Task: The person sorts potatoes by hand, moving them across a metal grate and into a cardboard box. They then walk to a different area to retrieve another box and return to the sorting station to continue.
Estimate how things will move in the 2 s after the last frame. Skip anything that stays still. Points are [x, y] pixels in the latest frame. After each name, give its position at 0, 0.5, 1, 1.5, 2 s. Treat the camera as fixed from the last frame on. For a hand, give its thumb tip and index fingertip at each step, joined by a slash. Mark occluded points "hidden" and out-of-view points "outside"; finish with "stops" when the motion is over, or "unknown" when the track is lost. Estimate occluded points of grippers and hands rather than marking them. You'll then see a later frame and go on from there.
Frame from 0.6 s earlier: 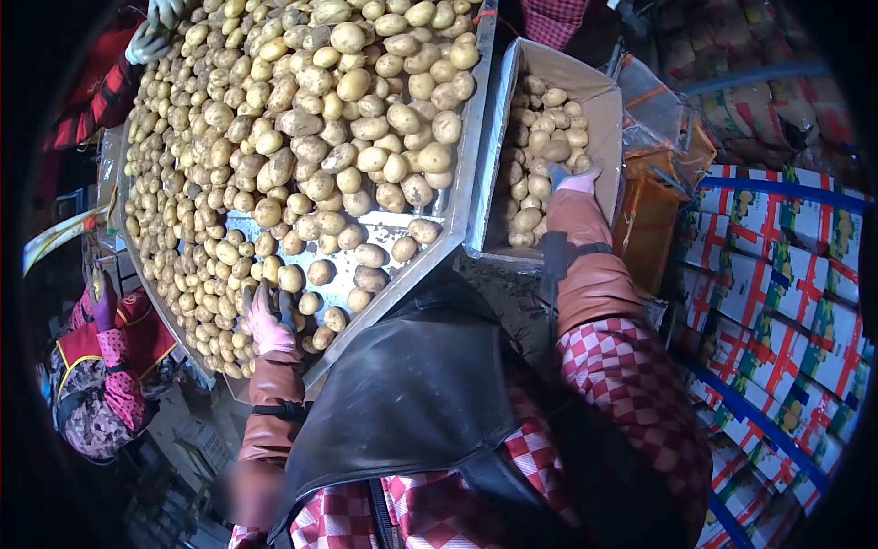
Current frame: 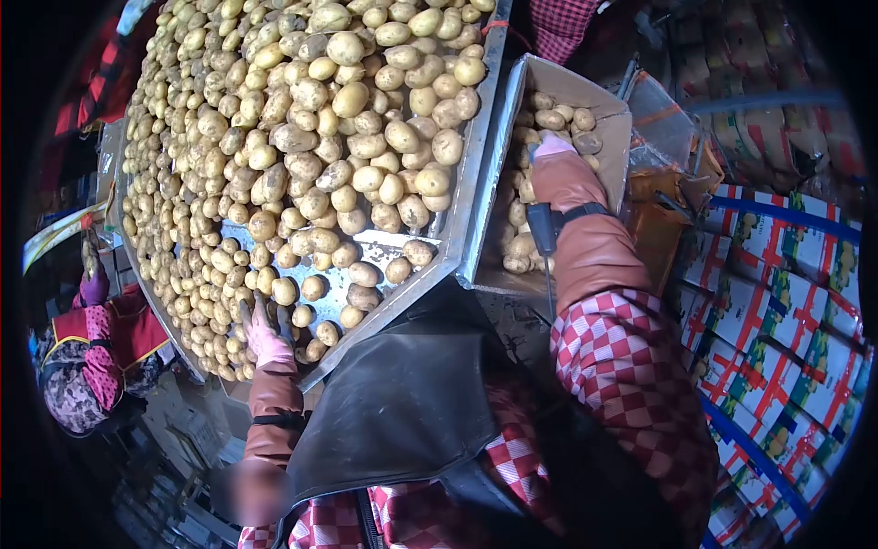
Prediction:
yellow-brown potato: [645, 171] [714, 177] hidden hidden hidden
right hand: [535, 146]/[546, 133] [687, 168]/[691, 167] [562, 152]/[549, 144] [506, 254]/[514, 224] [548, 126]/[551, 109]

